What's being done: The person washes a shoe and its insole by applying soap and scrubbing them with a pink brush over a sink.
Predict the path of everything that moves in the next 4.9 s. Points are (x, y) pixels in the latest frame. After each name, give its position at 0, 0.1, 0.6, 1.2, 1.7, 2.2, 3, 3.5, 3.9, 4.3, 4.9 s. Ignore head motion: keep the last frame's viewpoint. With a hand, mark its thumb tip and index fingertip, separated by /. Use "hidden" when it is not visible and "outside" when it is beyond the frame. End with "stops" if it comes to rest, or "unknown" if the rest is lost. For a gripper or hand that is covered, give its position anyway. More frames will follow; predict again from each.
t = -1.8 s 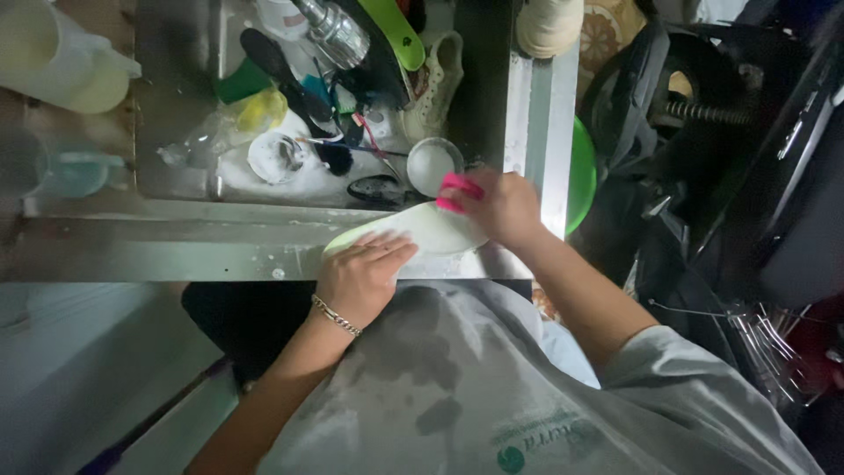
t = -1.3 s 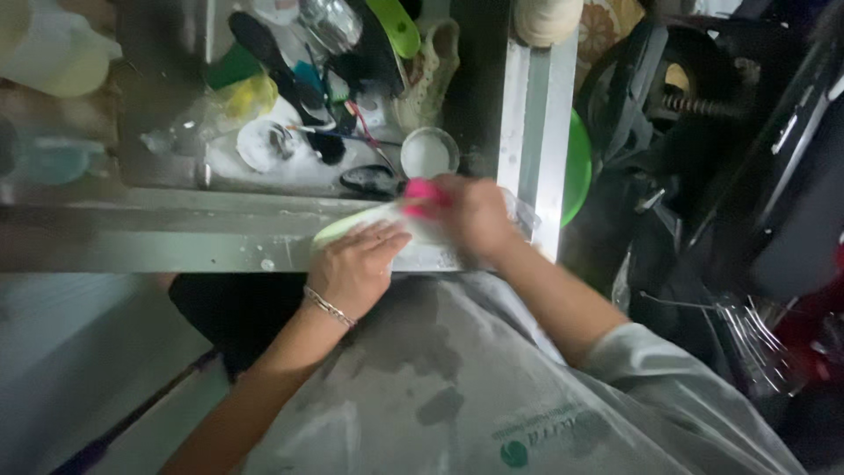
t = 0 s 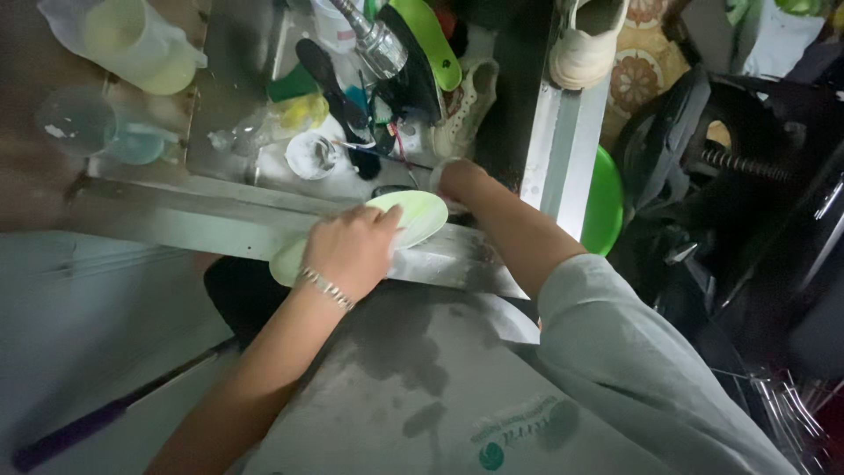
light green insole: (376, 227) (358, 235) (393, 175) (423, 242) (447, 209) (420, 227) (445, 186) (421, 212) (436, 163) (424, 199) (437, 185)
pink scrub brush: hidden hidden (516, 164) (426, 221) (399, 235) (433, 200) (398, 243) (418, 211) (396, 229) (419, 192) (418, 194)
left hand: (381, 235)/(398, 212) (405, 223)/(426, 183) (394, 137)/(390, 109) (392, 259)/(382, 219) (405, 256)/(410, 213) (421, 247)/(417, 223) (405, 258)/(410, 236) (407, 250)/(406, 226) (402, 240)/(383, 219) (434, 238)/(407, 215) (436, 244)/(407, 221)
right hand: (442, 185)/(447, 190) (442, 187)/(449, 196) (519, 171)/(528, 150) (419, 231)/(437, 221) (394, 251)/(408, 241) (424, 215)/(443, 209) (385, 257)/(414, 257) (412, 226)/(430, 229) (381, 249)/(405, 249) (410, 204)/(430, 207) (412, 206)/(429, 207)

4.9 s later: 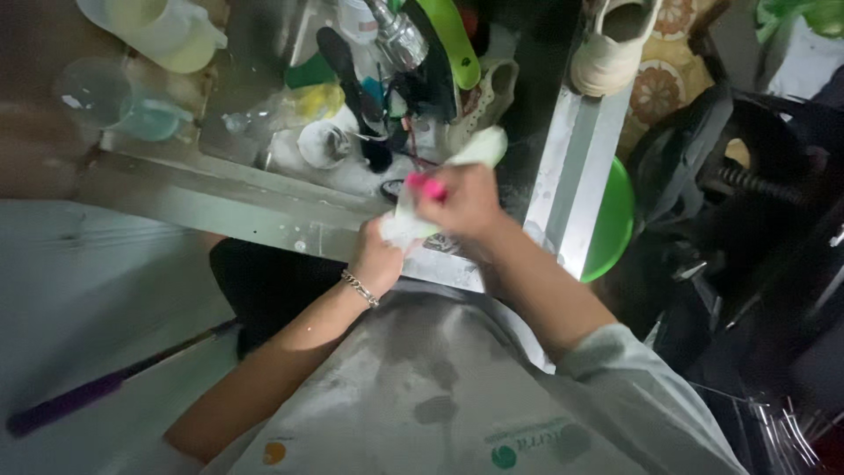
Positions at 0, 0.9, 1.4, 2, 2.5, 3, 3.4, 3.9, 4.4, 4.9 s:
light green insole: (446, 182) (423, 173) (374, 185) (363, 222) (410, 173) (414, 166) (416, 166) (419, 174) (429, 169) (445, 178)
pink scrub brush: (426, 189) (425, 196) (465, 158) (455, 175) (417, 207) (436, 188) (419, 206) (439, 190) (418, 215) (412, 215)
left hand: (440, 241)/(413, 215) (416, 226)/(400, 208) (347, 243)/(336, 221) (358, 274)/(302, 230) (404, 238)/(386, 192) (395, 208)/(393, 183) (420, 212)/(405, 180) (414, 226)/(401, 193) (403, 215)/(407, 194) (414, 249)/(404, 199)
right hand: (418, 200)/(436, 202) (409, 203)/(428, 213) (456, 164)/(475, 166) (459, 178)/(467, 182) (411, 215)/(417, 203) (430, 193)/(438, 193) (422, 216)/(433, 212) (432, 190)/(457, 195) (414, 219)/(414, 211) (409, 225)/(417, 218)

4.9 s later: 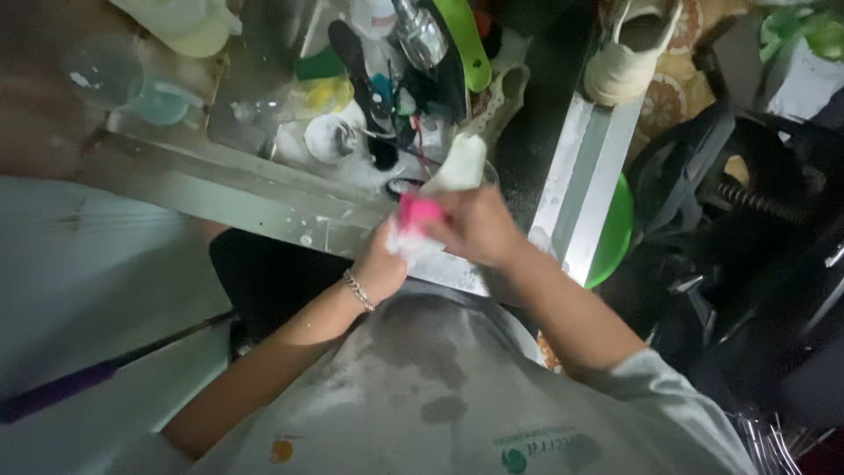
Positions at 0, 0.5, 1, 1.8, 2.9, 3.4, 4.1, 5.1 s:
light green insole: (451, 178) (434, 225) (357, 217) (435, 228) (443, 235) (434, 247) (427, 228) (467, 107)
pink scrub brush: (419, 214) (446, 191) (467, 174) (487, 206) (501, 208) (462, 224) (481, 131) (437, 147)
left hand: (417, 248)/(409, 197) (441, 253)/(424, 202) (304, 279)/(308, 225) (416, 268)/(432, 246) (413, 278)/(424, 259) (407, 282)/(418, 263) (394, 262)/(400, 246) outside
right hand: (416, 224)/(424, 218) (440, 202)/(454, 188) (463, 182)/(471, 181) (479, 209)/(491, 197) (491, 216)/(502, 213) (454, 235)/(459, 228) (487, 122)/(485, 113) (468, 115)/(475, 106)

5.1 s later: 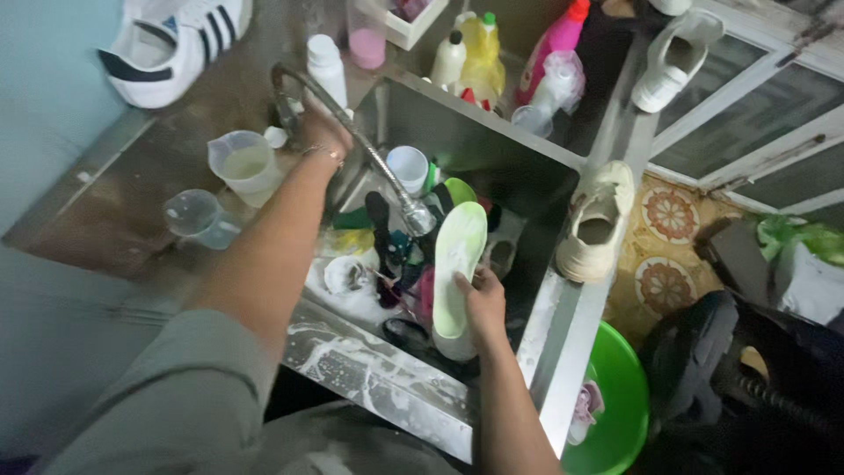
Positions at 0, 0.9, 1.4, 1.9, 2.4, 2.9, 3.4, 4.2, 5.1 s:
light green insole: (456, 268) (468, 264) (426, 292) (431, 270) (414, 252) (338, 253) (350, 259) (405, 342) (405, 375)
pink scrub brush: (422, 293) (422, 293) (422, 293) (422, 293) (422, 293) (422, 293) (438, 272) (434, 322) (411, 347)
left hand: (300, 89)/(312, 102) (435, 219)/(425, 245) (414, 236)/(387, 224) (406, 220)/(402, 214) (421, 254)/(414, 250) (365, 275)/(331, 242) (351, 310)/(329, 264) (410, 368)/(409, 350) (402, 383)/(396, 385)
right hand: (456, 275)/(464, 267) (469, 274)/(480, 265) (424, 298)/(425, 286) (450, 285)/(446, 288) (443, 292)/(433, 257) (436, 273)/(440, 267) (425, 294)/(435, 274) (438, 329)/(448, 317) (422, 329)/(440, 353)

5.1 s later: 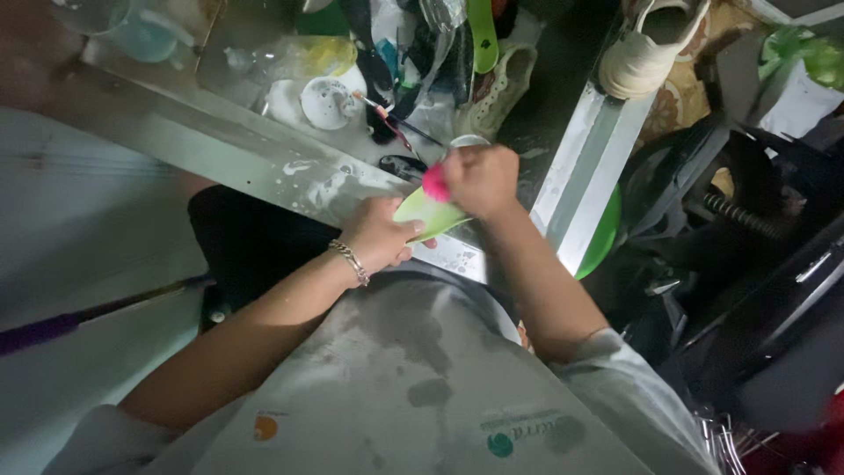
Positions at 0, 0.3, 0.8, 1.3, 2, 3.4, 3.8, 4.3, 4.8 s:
light green insole: (430, 214) (437, 209) (458, 186) (434, 209) (466, 62) (411, 192) (429, 177) (408, 208) (391, 222)
pink scrub brush: (437, 183) (454, 181) (407, 208) (444, 183) (530, 185) (440, 175) (405, 209) (449, 180) (419, 207)
left hand: (427, 222)/(420, 224) (433, 228)/(421, 226) (418, 231)/(416, 229) (415, 241)/(413, 219) (457, 91)/(454, 84) (408, 239)/(398, 155) (411, 246)/(409, 171) (402, 254)/(401, 178) (378, 252)/(377, 201)
right hand: (443, 163)/(463, 188) (469, 160)/(487, 186) (419, 190)/(439, 217) (460, 163)/(477, 187) (557, 164)/(539, 194) (433, 176)/(434, 162) (404, 220)/(398, 205) (441, 181)/(439, 168) (423, 218)/(425, 209)

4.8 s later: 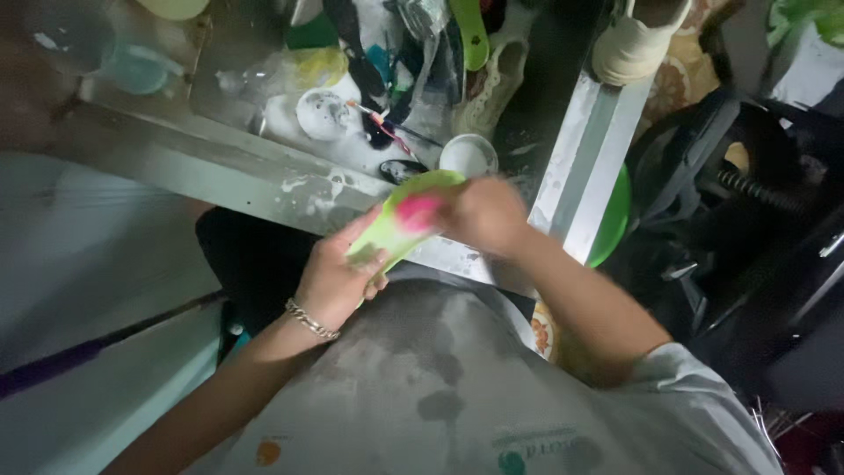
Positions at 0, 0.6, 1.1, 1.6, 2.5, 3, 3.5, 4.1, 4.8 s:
light green insole: (393, 228) (403, 224) (394, 233) (411, 226) (419, 227) (409, 240) (404, 229) (375, 188) (414, 157)
pink scrub brush: (418, 212) (436, 206) (419, 210) (457, 177) (448, 182) (426, 204) (440, 199) (459, 164) (418, 200)
left hand: (383, 258)/(378, 208) (391, 245)/(386, 201) (383, 249)/(380, 205) (387, 247)/(386, 205) (393, 250)/(393, 207) (388, 252)/(389, 212) (383, 251)/(382, 208) (370, 254)/(352, 200) (411, 233)/(386, 161)
right hand: (425, 222)/(427, 212) (456, 225)/(459, 212) (427, 225)/(439, 221) (454, 180)/(468, 174) (439, 183)/(443, 172) (414, 218)/(417, 209) (441, 203)/(440, 197) (471, 168)/(477, 159) (420, 203)/(419, 187)

